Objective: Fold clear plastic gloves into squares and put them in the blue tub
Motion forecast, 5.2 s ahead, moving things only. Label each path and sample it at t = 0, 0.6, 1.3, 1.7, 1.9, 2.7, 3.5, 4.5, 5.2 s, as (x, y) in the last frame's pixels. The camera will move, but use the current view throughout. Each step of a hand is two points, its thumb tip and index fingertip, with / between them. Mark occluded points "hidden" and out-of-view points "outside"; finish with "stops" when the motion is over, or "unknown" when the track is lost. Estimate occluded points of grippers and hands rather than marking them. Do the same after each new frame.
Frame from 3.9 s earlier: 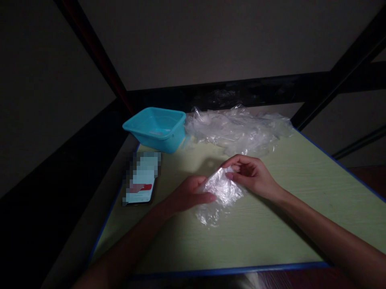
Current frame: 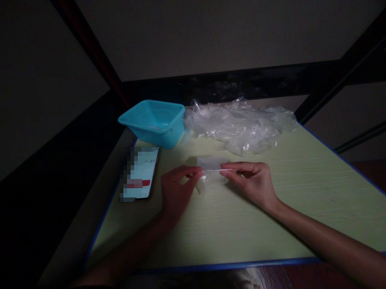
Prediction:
clear plastic glove: (212, 173) (213, 171) (220, 174) (224, 168) (220, 169) (225, 187) (226, 187) (225, 188) (224, 190)
left hand: (200, 173)/(203, 171) (202, 174)/(205, 175) (216, 180)/(214, 185) (217, 183)/(215, 188) (210, 180)/(208, 190) (204, 178)/(201, 177) (202, 176)/(210, 176) (202, 177)/(210, 184) (204, 172)/(204, 184)
right hand: (221, 172)/(220, 167) (222, 170)/(219, 169) (224, 163)/(229, 166) (229, 157)/(234, 162) (227, 160)/(233, 164) (220, 180)/(219, 181) (221, 181)/(220, 179) (221, 171)/(223, 179) (221, 174)/(228, 184)

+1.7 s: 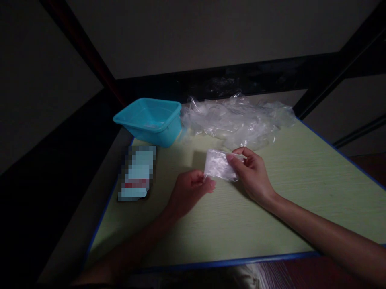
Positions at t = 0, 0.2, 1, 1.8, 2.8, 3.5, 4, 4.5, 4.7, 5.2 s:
clear plastic glove: (221, 165) (217, 167) (222, 185) (223, 185) (223, 186) (221, 188) (221, 189) (228, 187) (228, 200) (232, 205)
left hand: (214, 181)/(212, 186) (207, 178)/(205, 188) (201, 176)/(198, 175) (200, 174)/(207, 175) (199, 175)/(207, 182) (201, 170)/(201, 182) (205, 176)/(203, 184) (201, 174)/(200, 178) (209, 179)/(208, 186) (216, 186)/(209, 197)
right hand: (226, 155)/(231, 160) (224, 158)/(230, 161) (217, 178)/(217, 179) (218, 179)/(218, 177) (218, 169)/(221, 177) (218, 172)/(225, 181) (218, 172)/(227, 182) (221, 167)/(231, 179) (217, 178)/(230, 189) (218, 183)/(230, 193)

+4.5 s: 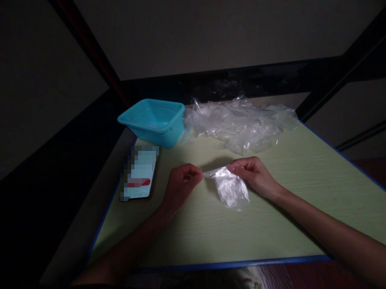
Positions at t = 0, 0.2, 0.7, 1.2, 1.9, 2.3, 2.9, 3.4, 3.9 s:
clear plastic glove: (232, 188) (232, 202) (235, 206) (238, 196) (232, 203) (234, 207) (220, 179) (224, 198) (224, 193)
left hand: (204, 175)/(203, 179) (212, 180)/(211, 187) (219, 188)/(212, 198) (215, 185)/(210, 195) (220, 189)/(217, 197) (220, 192)/(217, 203) (209, 176)/(207, 185) (215, 184)/(211, 188) (215, 184)/(209, 193)
right hand: (225, 168)/(234, 181) (221, 179)/(233, 191) (221, 184)/(234, 194) (228, 177)/(240, 186) (221, 184)/(232, 192) (216, 191)/(223, 194) (224, 179)/(229, 179) (222, 191)/(224, 187) (227, 177)/(222, 166)

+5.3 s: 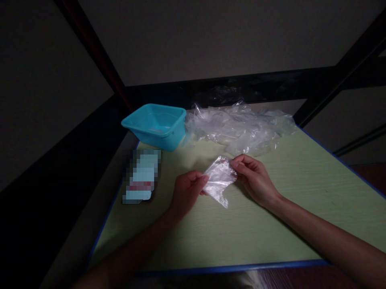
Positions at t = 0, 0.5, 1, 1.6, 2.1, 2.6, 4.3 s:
clear plastic glove: (218, 180) (216, 178) (215, 176) (218, 177) (219, 183) (216, 187) (217, 189)
left hand: (208, 177)/(207, 185) (205, 174)/(206, 182) (203, 172)/(204, 180) (209, 176)/(209, 182) (209, 178)/(208, 183) (206, 175)/(200, 191) unknown
right hand: (230, 163)/(234, 167) (230, 168)/(233, 170) (232, 164)/(227, 162) (222, 172)/(225, 173) (219, 177)/(229, 179) (217, 184)/(225, 183) (217, 183)/(226, 184)

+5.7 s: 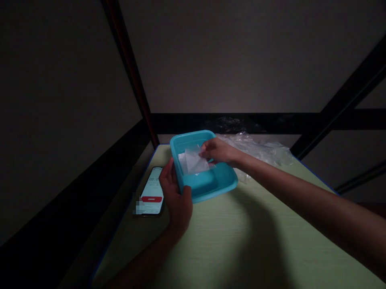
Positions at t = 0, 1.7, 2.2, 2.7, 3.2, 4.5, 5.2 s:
clear plastic glove: (196, 160) (192, 166) (192, 168) (191, 168) (191, 170) stops
right hand: (200, 156)/(203, 156) (189, 157)/(188, 156) (204, 167)/(192, 167) (198, 165)/(191, 165) (196, 167)/(186, 167) (196, 188)/(183, 171) (195, 189)/(183, 177)

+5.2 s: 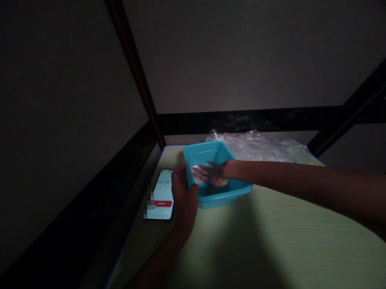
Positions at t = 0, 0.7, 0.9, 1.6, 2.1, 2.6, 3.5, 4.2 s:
clear plastic glove: (200, 174) (200, 175) (200, 175) (200, 173) (202, 174) (201, 173) (183, 156) hidden
blue plastic tub: (215, 175) (216, 174) (216, 174) (215, 174) (217, 174) (217, 174) (190, 153) (185, 145)
left hand: (196, 186)/(185, 165) (197, 185)/(185, 165) (196, 187)/(186, 166) (196, 186)/(185, 165) (197, 185)/(186, 166) (196, 185)/(186, 167) (174, 158)/(163, 145) (177, 150)/(170, 139)
right hand: (204, 191)/(192, 178) (209, 194)/(192, 180) (208, 194)/(192, 180) (208, 190)/(191, 169) (215, 186)/(210, 190) (214, 186)/(208, 188) (280, 190)/(262, 187) (290, 212)/(273, 207)

